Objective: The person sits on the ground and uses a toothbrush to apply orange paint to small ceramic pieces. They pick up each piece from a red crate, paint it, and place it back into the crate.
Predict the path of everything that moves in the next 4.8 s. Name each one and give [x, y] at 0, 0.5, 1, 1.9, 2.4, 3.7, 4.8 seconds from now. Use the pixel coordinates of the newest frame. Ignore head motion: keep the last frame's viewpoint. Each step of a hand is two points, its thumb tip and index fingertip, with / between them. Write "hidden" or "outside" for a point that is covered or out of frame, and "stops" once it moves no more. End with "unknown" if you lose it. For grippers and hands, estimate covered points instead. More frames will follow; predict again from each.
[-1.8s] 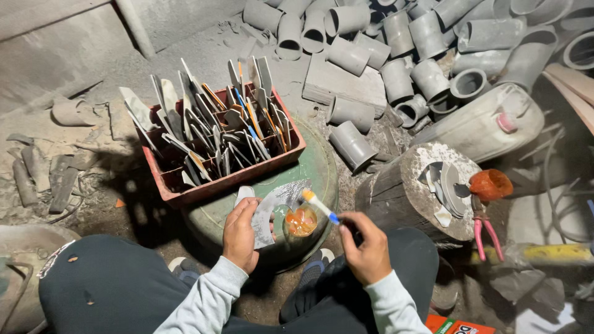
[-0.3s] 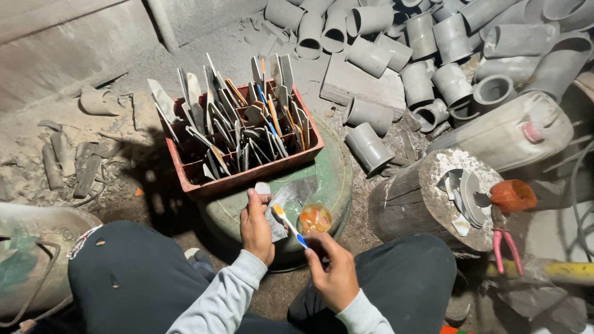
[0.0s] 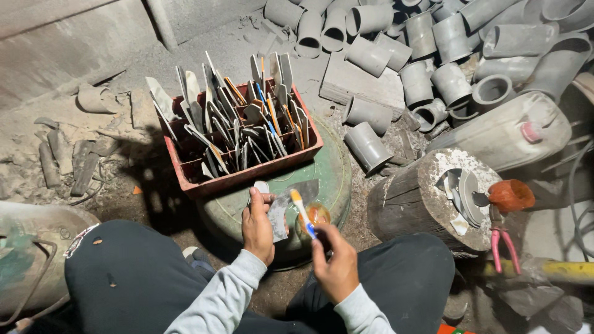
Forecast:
blue and white toothbrush: [308, 225] [328, 212] [351, 208] [369, 199] [398, 192] [348, 213] [355, 240]
curved dark gray flat piece: [284, 199] [286, 202] [287, 201] [322, 226] [341, 222] [288, 173] [301, 201]
left hand: [251, 193]/[274, 202] [253, 194]/[277, 205] [256, 195]/[274, 204] [289, 211]/[318, 223] [298, 232]/[335, 242] [272, 214]/[288, 197] [272, 222]/[283, 203]
right hand: [316, 238]/[318, 224] [335, 225]/[336, 212] [360, 223]/[361, 213] [346, 245]/[347, 210] [370, 246]/[366, 203] [361, 226]/[354, 212] [371, 245]/[369, 243]

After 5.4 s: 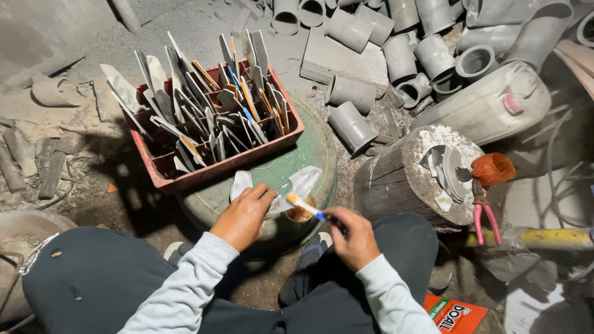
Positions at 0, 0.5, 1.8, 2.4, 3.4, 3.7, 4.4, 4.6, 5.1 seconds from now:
blue and white toothbrush: [316, 213] [341, 199] [340, 190] [332, 209] [313, 204] [325, 199] [338, 226] [345, 200] [335, 200]
curved dark gray flat piece: [297, 191] [301, 195] [305, 197] [304, 187] [291, 178] [290, 177] [291, 182] [297, 183] [305, 198]
left hand: [262, 213]/[273, 196] [269, 217]/[278, 198] [271, 222]/[282, 200] [279, 217]/[282, 196] [264, 206]/[267, 182] [264, 205]/[267, 181] [267, 207]/[266, 179] [269, 208]/[271, 185] [274, 217]/[281, 193]
right hand: [336, 219]/[331, 206] [353, 208]/[348, 198] [349, 201]/[346, 191] [349, 216]/[342, 204] [327, 212]/[319, 200] [337, 211]/[336, 199] [350, 229]/[347, 222] [360, 209]/[354, 200] [359, 204]/[348, 192]

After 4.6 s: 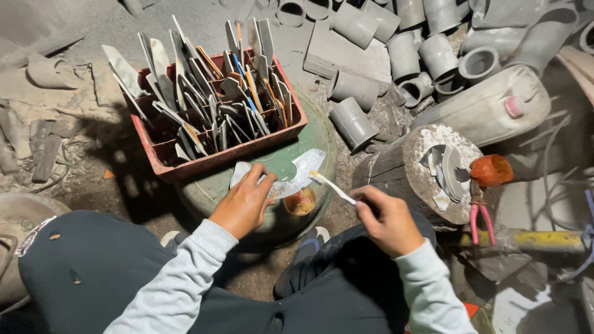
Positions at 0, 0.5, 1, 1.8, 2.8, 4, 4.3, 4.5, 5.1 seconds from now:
blue and white toothbrush: [346, 197] [336, 196] [321, 216] [358, 185] [374, 170] [375, 204] [355, 228] [349, 225] [313, 203]
curved dark gray flat piece: [299, 178] [307, 194] [307, 178] [315, 191] [304, 166] [309, 224] [310, 265] [304, 266] [272, 177]
left hand: [270, 202]/[273, 178] [275, 211]/[283, 187] [275, 203]/[280, 180] [275, 209]/[287, 187] [287, 204]/[289, 184] [260, 179]/[286, 201] [286, 238]/[314, 273] [279, 252]/[312, 272] [264, 204]/[259, 185]
right hand: [361, 207]/[355, 198] [359, 202]/[350, 189] [343, 230]/[334, 214] [374, 196]/[366, 183] [370, 193]/[365, 179] [396, 245]/[349, 237] [394, 260]/[346, 260] [387, 258]/[336, 255] [329, 214]/[325, 200]

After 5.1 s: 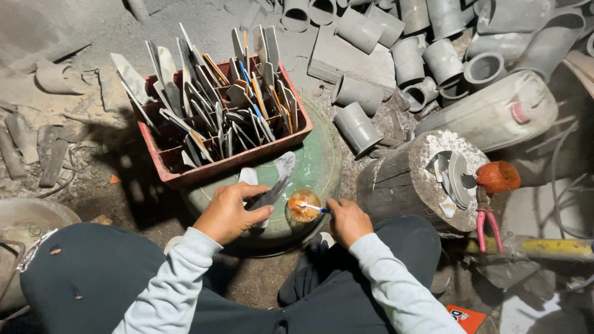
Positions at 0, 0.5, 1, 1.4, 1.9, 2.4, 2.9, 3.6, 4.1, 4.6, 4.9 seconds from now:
blue and white toothbrush: [318, 208] [327, 204] [336, 229] [348, 195] [341, 200] [346, 197] [345, 200] [368, 204] [356, 200] [342, 209] [353, 201]
curved dark gray flat piece: [278, 184] [285, 192] [287, 188] [291, 205] [299, 204] [299, 205] [295, 202] [295, 206] [302, 207] [301, 206] [297, 201]
left hand: [270, 211]/[264, 191] [275, 216]/[272, 196] [277, 215]/[275, 198] [282, 202]/[299, 207] [282, 204]/[308, 211] [284, 204]/[307, 210] [279, 202]/[304, 208] [278, 205]/[304, 212] [285, 207]/[313, 214] [284, 206]/[310, 210] [279, 201]/[307, 204]
right hand: [334, 219]/[330, 205] [338, 212]/[336, 203] [345, 241]/[349, 233] [359, 213]/[356, 205] [345, 216]/[344, 206] [354, 211]/[355, 202] [360, 210]/[361, 200] [378, 208]/[374, 200] [367, 214]/[365, 205] [348, 220]/[348, 210] [368, 210]/[366, 201]

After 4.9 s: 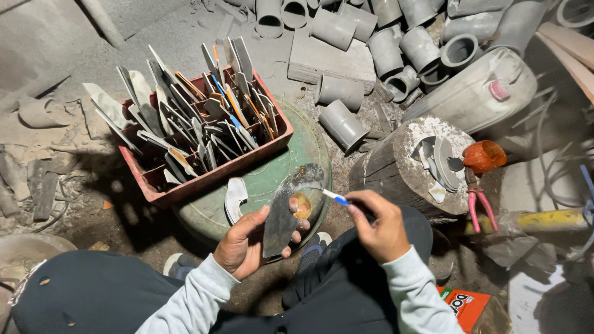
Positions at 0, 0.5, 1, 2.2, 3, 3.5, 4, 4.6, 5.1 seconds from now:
blue and white toothbrush: [338, 199] [347, 203] [369, 201] [364, 194] [306, 212] [329, 216] [320, 244] [319, 213] [332, 206]
curved dark gray flat piece: [281, 205] [285, 221] [286, 221] [287, 218] [277, 210] [274, 204] [272, 201] [282, 213] [291, 218]
left hand: [262, 207]/[291, 207] [268, 216]/[298, 224] [269, 219]/[300, 227] [263, 221]/[295, 231] [259, 238]/[258, 209] [255, 230]/[252, 203] [255, 228]/[252, 202] [261, 239]/[264, 211] [266, 244]/[271, 217]
right hand: [354, 206]/[351, 197] [370, 207]/[356, 196] [379, 204]/[373, 196] [375, 200]/[370, 192] [319, 218]/[311, 209] [342, 219]/[342, 215] [333, 240]/[332, 231] [336, 221]/[332, 212] [346, 217]/[342, 210]

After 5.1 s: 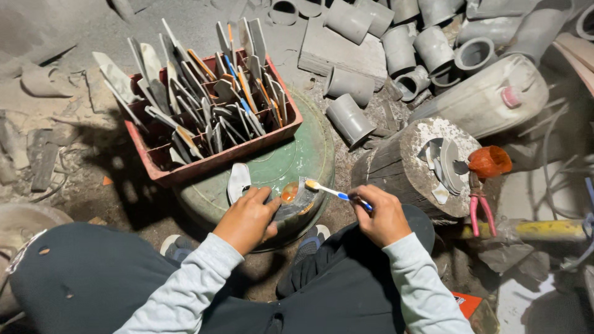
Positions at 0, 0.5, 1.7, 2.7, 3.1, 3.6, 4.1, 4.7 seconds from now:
blue and white toothbrush: [339, 194] [338, 191] [356, 180] [352, 171] [337, 180] [329, 182] [326, 183] [325, 185]
curved dark gray flat piece: [297, 204] [300, 205] [303, 204] [286, 197] [94, 115] hidden hidden hidden
left hand: [270, 228]/[277, 201] [271, 229]/[278, 203] [277, 227]/[281, 197] [262, 223]/[264, 193] [82, 150]/[67, 106] [123, 72]/[128, 65] [127, 111]/[138, 69] [126, 99]/[126, 67]
right hand: [352, 206]/[349, 199] [353, 205]/[349, 196] [370, 188]/[369, 179] [361, 182]/[362, 176] [346, 188]/[347, 184] [339, 188]/[341, 182] [336, 188]/[338, 181] [334, 188]/[336, 181]

